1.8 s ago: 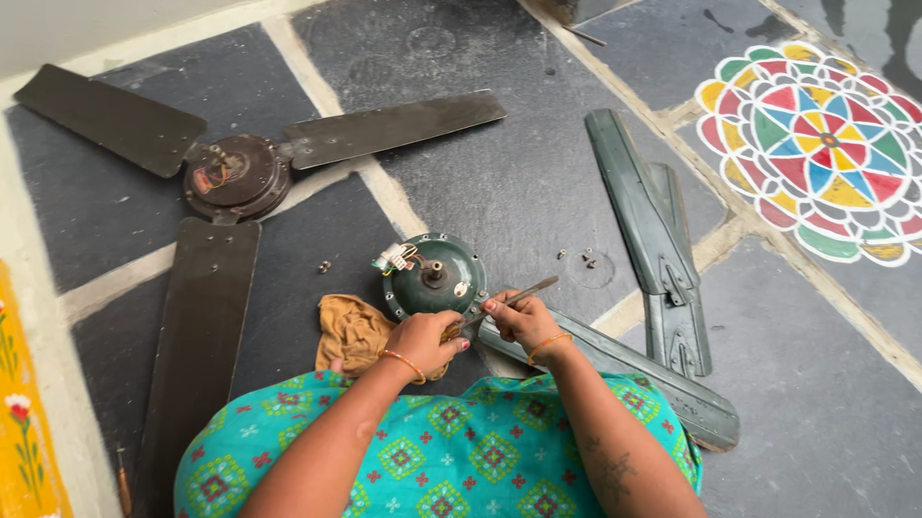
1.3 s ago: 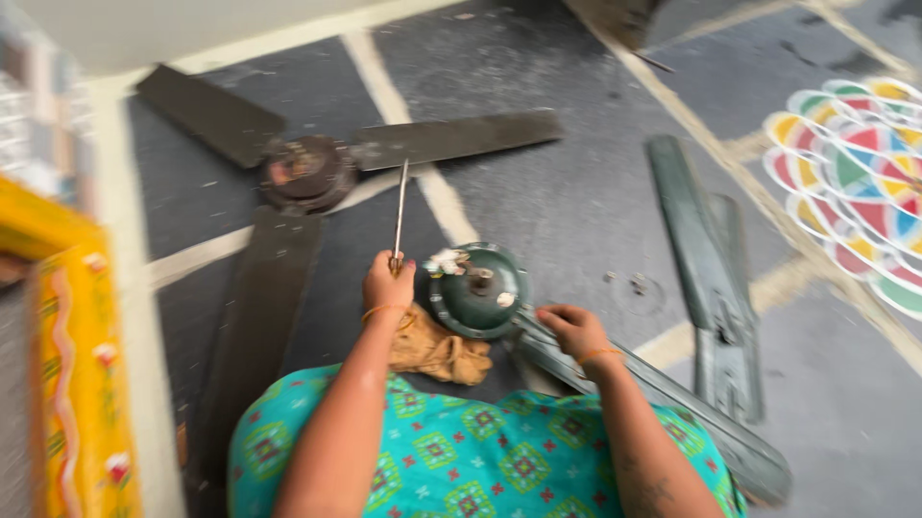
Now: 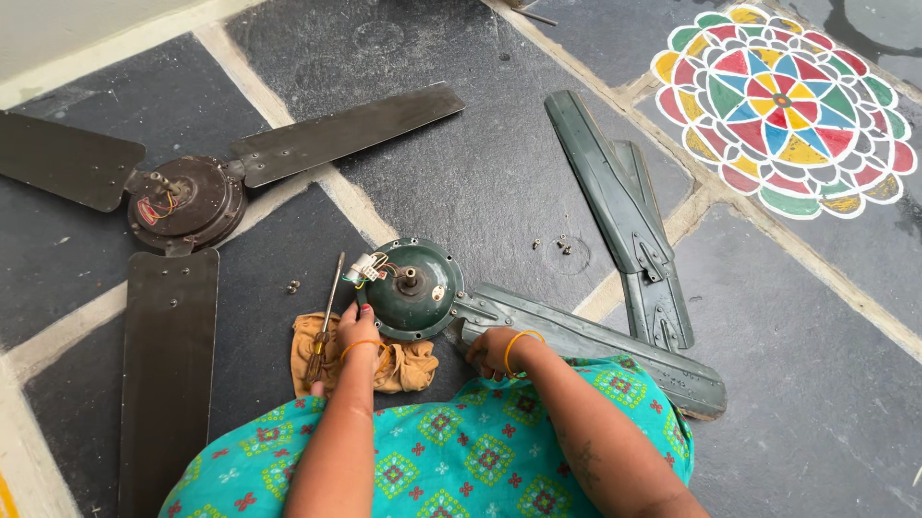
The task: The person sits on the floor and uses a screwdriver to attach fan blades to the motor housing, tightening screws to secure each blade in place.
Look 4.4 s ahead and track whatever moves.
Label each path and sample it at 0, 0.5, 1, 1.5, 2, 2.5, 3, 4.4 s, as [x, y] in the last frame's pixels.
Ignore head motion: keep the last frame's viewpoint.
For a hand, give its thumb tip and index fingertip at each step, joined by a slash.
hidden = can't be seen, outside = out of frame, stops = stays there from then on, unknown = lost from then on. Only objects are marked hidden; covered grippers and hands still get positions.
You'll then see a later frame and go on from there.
yellow-handled screwdriver: [326, 322] [326, 322] [326, 322] [326, 322] [315, 310] [316, 308] [283, 275] [457, 321]
green fan motor housing with one blade: [411, 289] [409, 285] [413, 286] [416, 280] [410, 278] [405, 274] [409, 272] [442, 254]
left hand: [369, 303]/[368, 294] [370, 306]/[365, 297] [372, 303]/[367, 293] [358, 296]/[357, 298] [327, 319]/[311, 311] [324, 320]/[318, 317] [296, 293]/[289, 291] [458, 312]/[455, 294]
right hand: [483, 359]/[470, 359] [490, 358]/[471, 337] [466, 317]/[470, 327] [435, 324]/[440, 312] [430, 321]/[431, 307] [418, 323]/[427, 313] [419, 322]/[422, 317] [474, 302]/[487, 270]

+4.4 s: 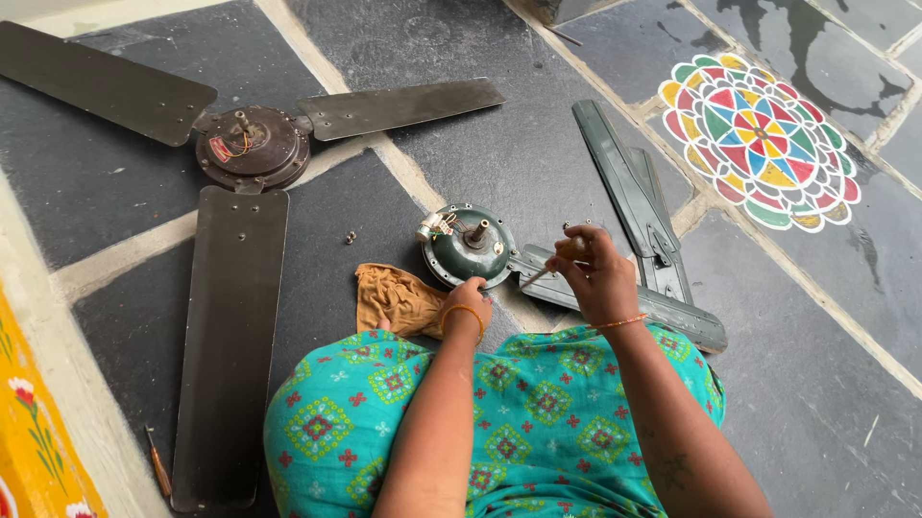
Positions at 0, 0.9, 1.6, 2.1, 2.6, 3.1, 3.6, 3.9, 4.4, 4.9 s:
yellow-handled screwdriver: [552, 266] [527, 262] [524, 262] [519, 257] stops
left hand: [486, 299]/[483, 283] [487, 297]/[488, 281] [488, 297]/[489, 282] [488, 298]/[488, 283] [486, 295]/[486, 282] [489, 289]/[482, 291] [489, 274]/[481, 287] [480, 269]/[461, 283] stops
right hand: [554, 259]/[568, 232] [540, 257]/[554, 233] [543, 260]/[548, 231] [546, 240]/[545, 210] [543, 235]/[545, 212] [533, 235]/[541, 216] [537, 229]/[542, 224] [539, 228]/[548, 224] [541, 230]/[548, 220] [539, 229]/[549, 215]

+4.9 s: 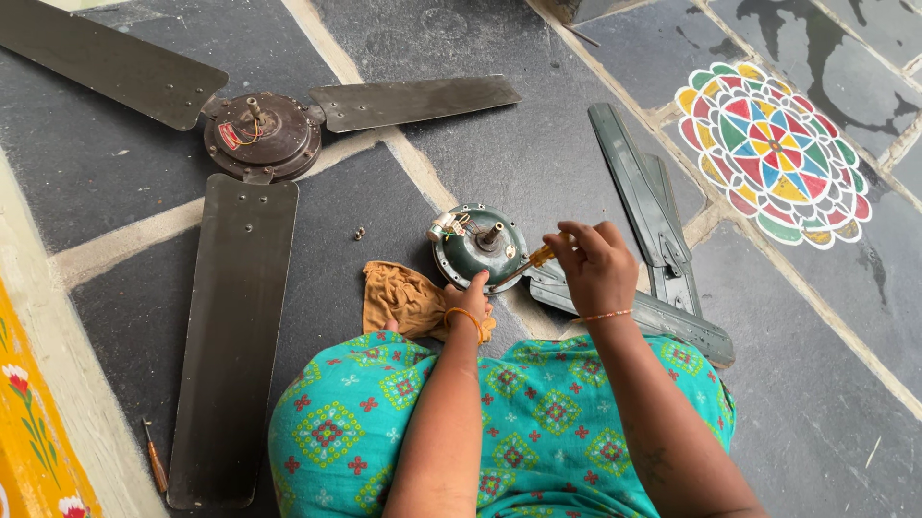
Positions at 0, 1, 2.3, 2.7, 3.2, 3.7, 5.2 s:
yellow-handled screwdriver: [530, 260] [528, 255] [532, 256] [539, 251] [554, 243] [553, 246] [558, 250]
left hand: [486, 270]/[464, 282] [487, 271]/[460, 284] [484, 276]/[460, 288] [481, 280]/[462, 294] [473, 290]/[455, 295] [471, 304]/[440, 298] [469, 307]/[433, 295]
right hand: [551, 237]/[562, 223] [546, 239]/[549, 215] [553, 234]/[568, 229] [556, 239]/[565, 216] [568, 232]/[576, 217] [556, 242]/[575, 230] [564, 232]/[584, 206]

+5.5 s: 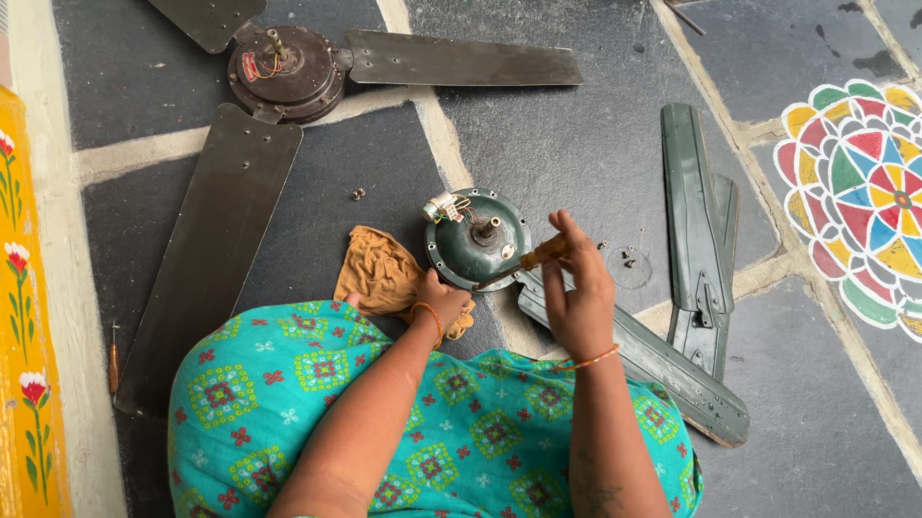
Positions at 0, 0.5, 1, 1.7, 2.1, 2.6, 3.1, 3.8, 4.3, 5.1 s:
left hand: [466, 293]/[448, 275] [465, 293]/[453, 275] [466, 293]/[451, 275] [465, 296]/[453, 277] [465, 295]/[452, 277] [464, 296]/[450, 276] [465, 297]/[449, 276] [474, 270]/[462, 268] [476, 265]/[462, 264] [479, 268]/[469, 265]
right hand: [549, 258]/[560, 215] [531, 261]/[540, 223] [535, 265]/[536, 230] [531, 266]/[531, 233] [532, 266]/[532, 232] [541, 262]/[544, 228] [560, 253]/[571, 211] [538, 250]/[539, 220] [528, 259]/[529, 235] [520, 276]/[525, 248]

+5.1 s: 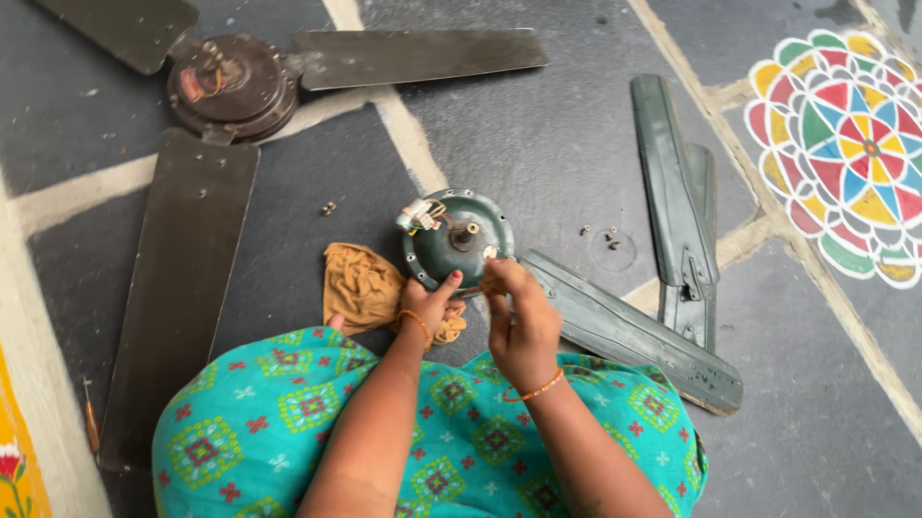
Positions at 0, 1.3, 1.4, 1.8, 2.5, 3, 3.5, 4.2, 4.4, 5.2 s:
yellow-handled screwdriver: [490, 285] [624, 299] [614, 301] [629, 272] [647, 263] [628, 260] [607, 245] [597, 240] [595, 242] [594, 254]
left hand: [459, 274]/[449, 271] [466, 243]/[461, 236] [466, 243]/[459, 237] [465, 244]/[456, 239] [454, 234]/[443, 240] [459, 234]/[446, 239] [462, 241]/[447, 245] [463, 237]/[447, 235] [463, 237]/[447, 236] [458, 242]/[442, 231]
right hand: [496, 289]/[498, 263] [648, 256]/[670, 223] [616, 260]/[630, 227] [626, 259]/[638, 234] [644, 247]/[666, 228] [618, 251]/[646, 240] [599, 250]/[621, 245] [600, 241]/[623, 237] stops

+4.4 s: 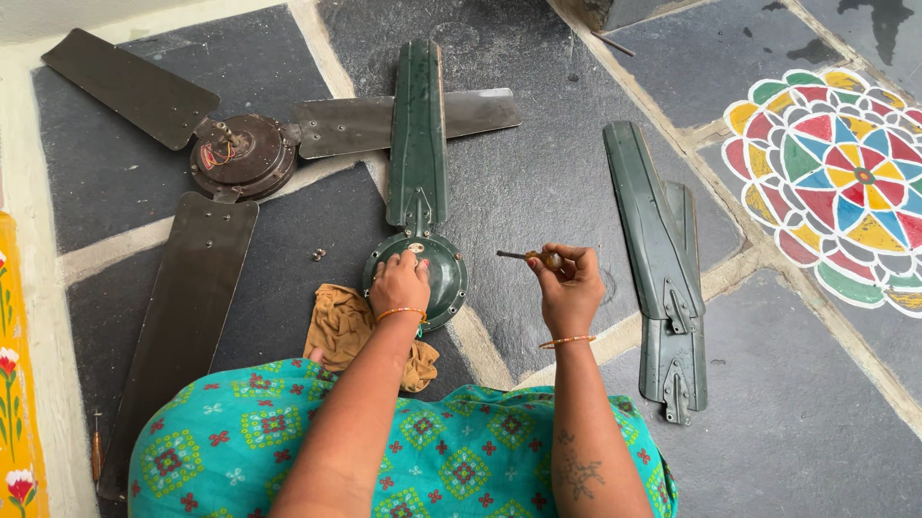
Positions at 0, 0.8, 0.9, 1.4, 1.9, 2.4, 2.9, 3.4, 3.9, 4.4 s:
yellow-handled screwdriver: [532, 258] [534, 269] [534, 270] [535, 257] [534, 265] [446, 302] [357, 248] [374, 250] [380, 247] [372, 240]
green fan motor housing with one blade: [415, 281] [415, 280] [415, 277] [442, 246] [445, 238] [429, 243] stops
green fan blade: [651, 222] [651, 222] [651, 222] [651, 222] [651, 222] [651, 222] [637, 210] [646, 217] [631, 196] [560, 212]
left hand: [424, 264]/[412, 264] [421, 269]/[407, 260] [424, 263]/[409, 256] [456, 233]/[442, 229] [459, 234]/[442, 213] [414, 334]/[409, 333] [344, 290]/[345, 289] [359, 285]/[359, 285] [361, 282]/[361, 281] [356, 279]/[359, 278]
right hand: [534, 258]/[555, 253] [540, 257]/[558, 247] [540, 257]/[558, 247] [542, 248]/[561, 240] [545, 248]/[565, 236] [501, 270]/[504, 253] [652, 285]/[669, 291] [683, 307]/[682, 315] [646, 276]/[654, 278] [550, 285]/[557, 290]

